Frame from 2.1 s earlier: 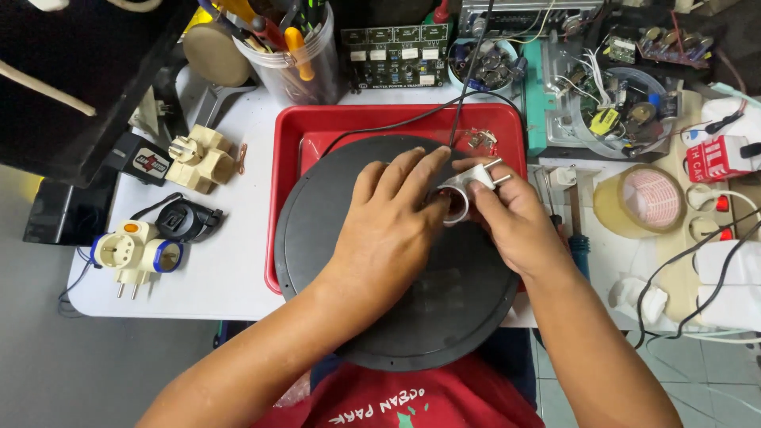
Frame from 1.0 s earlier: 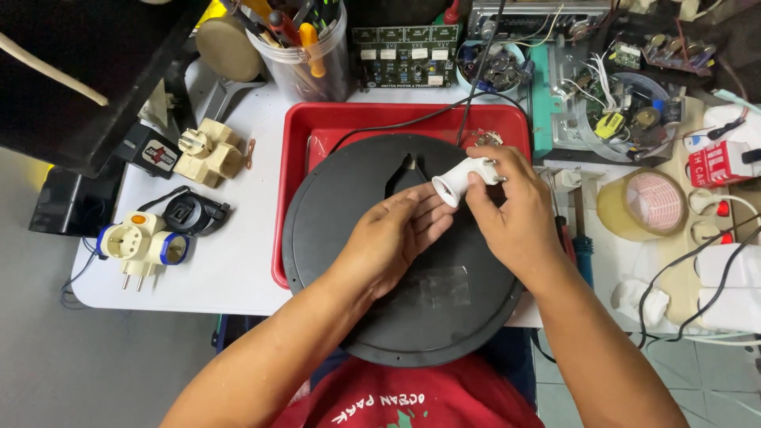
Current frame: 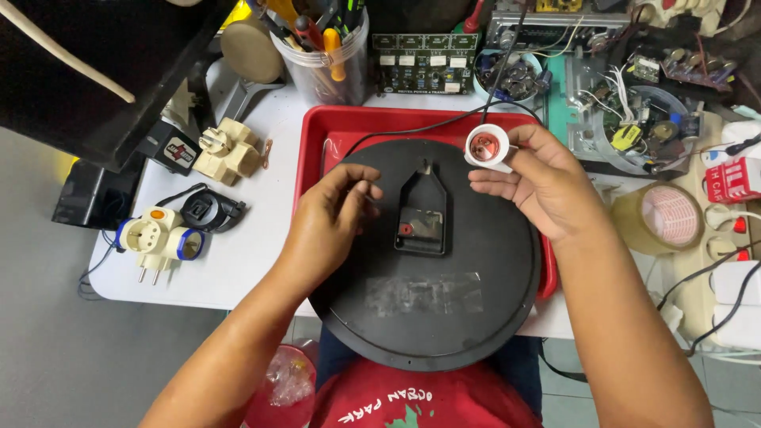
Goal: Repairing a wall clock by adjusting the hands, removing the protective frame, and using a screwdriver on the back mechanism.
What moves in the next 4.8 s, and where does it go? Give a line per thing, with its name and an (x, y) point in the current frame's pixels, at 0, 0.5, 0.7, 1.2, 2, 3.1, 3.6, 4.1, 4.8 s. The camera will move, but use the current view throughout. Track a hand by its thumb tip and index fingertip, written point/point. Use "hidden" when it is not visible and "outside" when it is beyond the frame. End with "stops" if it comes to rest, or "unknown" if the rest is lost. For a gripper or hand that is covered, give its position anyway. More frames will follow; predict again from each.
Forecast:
white plug-in lamp socket holding screws: (489, 147) (428, 75) (412, 83) (361, 113) (253, 191) stops
red and black screwdriver: (312, 39) (312, 39) (312, 39) (312, 39) (312, 39) (312, 39) (347, 27) (405, 8) (418, 238)
small metal screw: hidden hidden hidden hidden hidden hidden (255, 247) (289, 256) (335, 241)
left hand: (365, 188)/(380, 179) (334, 147)/(330, 163) (334, 157)/(330, 172) (325, 166)/(307, 126) (268, 199)/(237, 181) (252, 248)/(254, 240) (254, 254)/(258, 239) (288, 256)/(292, 253) (328, 247)/(330, 238)
right hand: (500, 151)/(502, 141) (448, 80)/(450, 77) (431, 76)/(435, 78) (376, 97)/(383, 94) (368, 101)/(371, 98) (379, 76)/(385, 59) unknown

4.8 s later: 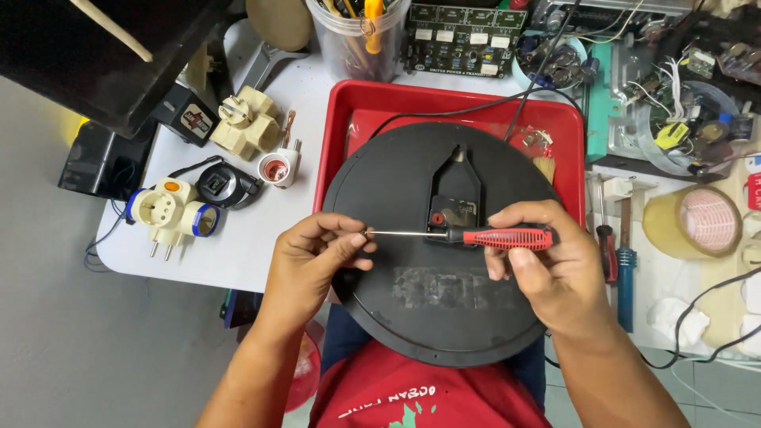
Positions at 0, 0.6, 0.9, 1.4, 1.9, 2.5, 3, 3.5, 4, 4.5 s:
red and black screwdriver: (466, 237) (464, 239) (459, 242) (429, 240) (418, 232) (400, 225) (360, 212) (335, 226) (321, 235) (313, 236)
small metal screw: (367, 232) (366, 239) (365, 243) (346, 247) (337, 240) (330, 262) (310, 260) (301, 261) stops
left hand: (360, 239)/(362, 229) (361, 245)/(364, 236) (361, 249)/(363, 244) (343, 254)/(342, 246) (340, 252)/(336, 239) (310, 283)/(304, 271) (343, 304)/(319, 257) stops
right hand: (514, 248)/(497, 225) (511, 250)/(496, 228) (503, 253)/(486, 231) (442, 252)/(433, 232) (429, 243)/(422, 235) (419, 222)/(407, 215) (374, 201)/(362, 213) (340, 209)/(343, 218) (335, 213)/(340, 221) (321, 245)/(337, 251)

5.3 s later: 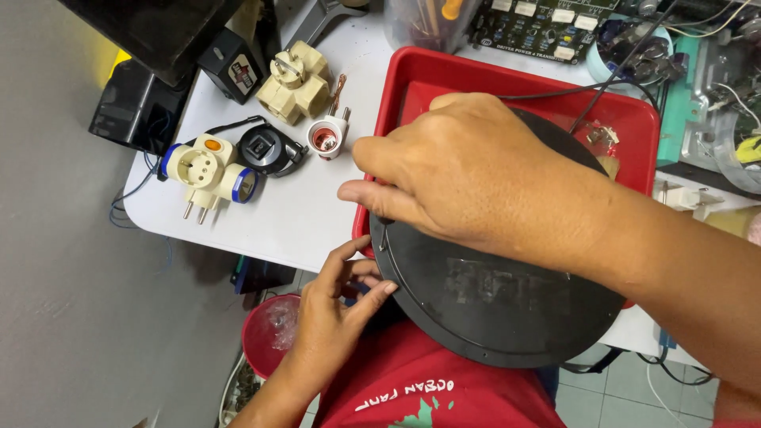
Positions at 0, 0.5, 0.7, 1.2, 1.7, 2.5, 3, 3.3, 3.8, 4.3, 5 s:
red and black screwdriver: (386, 219) (396, 194) (393, 218) (394, 217) (390, 210) (411, 199) (414, 199) (403, 203) (414, 188) (513, 160) (546, 213)
left hand: (392, 285)/(370, 238) (392, 285)/(370, 237) (393, 283)/(371, 231) (393, 269)/(380, 232) (391, 264)/(379, 233) (413, 245)/(405, 209) (412, 247)/(405, 220) (405, 244)/(404, 218) (387, 258)/(383, 232) (359, 237)/(358, 235) (369, 286)/(375, 255)
right hand: (350, 194)/(396, 176) (373, 207)/(408, 183) (398, 211)/(379, 196) (398, 216)/(409, 194) (371, 225)/(414, 197) (372, 216)/(446, 201) (374, 216)/(445, 198) (391, 223)/(422, 204) (387, 206)/(404, 192) (484, 178)/(461, 160) (507, 250)/(518, 190)

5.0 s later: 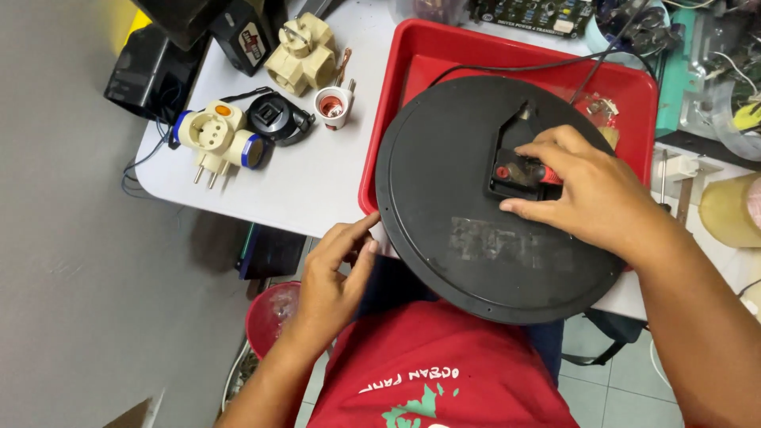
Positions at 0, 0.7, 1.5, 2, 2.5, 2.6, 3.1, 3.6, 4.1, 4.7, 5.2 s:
red and black screwdriver: (546, 175) (559, 170) (557, 182) (559, 184) (562, 182) (567, 182) (559, 183) (555, 185) (555, 186) (553, 184) (569, 179)
round black wall clock back with mechanism: (504, 197) (511, 188) (509, 193) (510, 191) (510, 187) (514, 185) (509, 190) (506, 192) stops
left hand: (373, 244)/(378, 214) (372, 246)/(374, 212) (369, 240)/(373, 205) (369, 237)/(372, 205) (370, 236)/(373, 205) (370, 236)/(373, 205) (369, 239)/(373, 207) (369, 240)/(373, 207) (369, 241)/(374, 208) (371, 240)/(373, 207) (355, 214)/(359, 207)
right hand: (508, 212)/(518, 155) (523, 203)/(525, 148) (521, 214)/(525, 155) (520, 218)/(527, 154) (522, 214)/(533, 149) (526, 212)/(538, 148) (520, 217)/(527, 152) (517, 221)/(524, 156) (517, 220)/(524, 157) (516, 218)/(524, 158) (535, 211)/(541, 142)

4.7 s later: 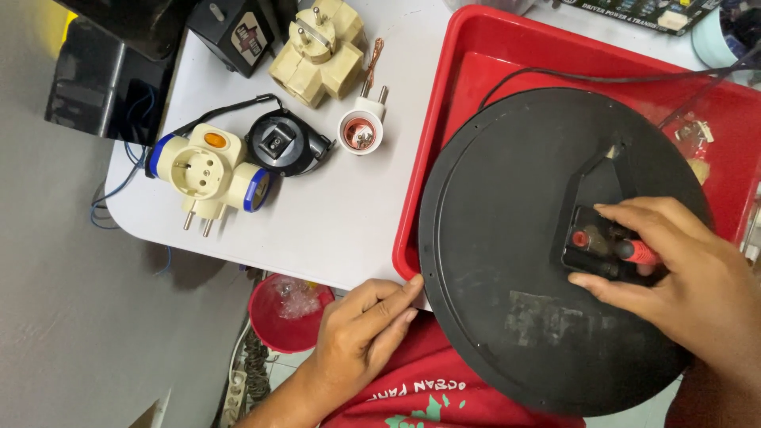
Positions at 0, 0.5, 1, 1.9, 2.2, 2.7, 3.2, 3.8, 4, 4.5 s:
red and black screwdriver: (636, 251) (665, 254) (647, 269) (595, 310) (590, 326) (576, 310) (543, 266) (550, 244) (574, 238) (622, 222)
small metal screw: hidden hidden (430, 287) (450, 293) (452, 296) (453, 294) (445, 283) hidden hidden hidden
left hand: (409, 309)/(417, 278) (398, 298)/(403, 288) (431, 299)/(424, 279) (447, 305)/(438, 268) (450, 308)/(441, 270) (449, 307)/(443, 270) (448, 294)/(443, 256) (437, 291)/(440, 269) (441, 286)/(433, 276) (431, 271)/(418, 273)
right hand: (581, 281)/(600, 209) (609, 283)/(632, 199) unknown

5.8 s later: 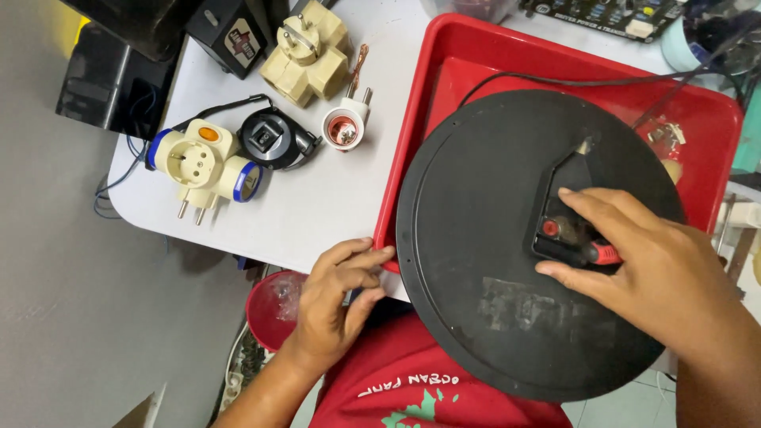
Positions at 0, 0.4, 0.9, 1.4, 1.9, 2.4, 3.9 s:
red and black screwdriver: (602, 253) (604, 258) (607, 262) (606, 261) (608, 260) (608, 258) (629, 258)
round black wall clock back with mechanism: (543, 243) (543, 237) (545, 236) (544, 234) (547, 234) (547, 234) (555, 231)
left hand: (378, 289)/(374, 285) (378, 295)/(383, 290) (380, 297)/(384, 292) stops
right hand: (548, 275)/(566, 195) (546, 269)/(565, 195) (545, 271)/(566, 200) (545, 266)/(568, 199) (546, 265)/(568, 199) (547, 268)/(567, 198) (566, 270)/(585, 191)

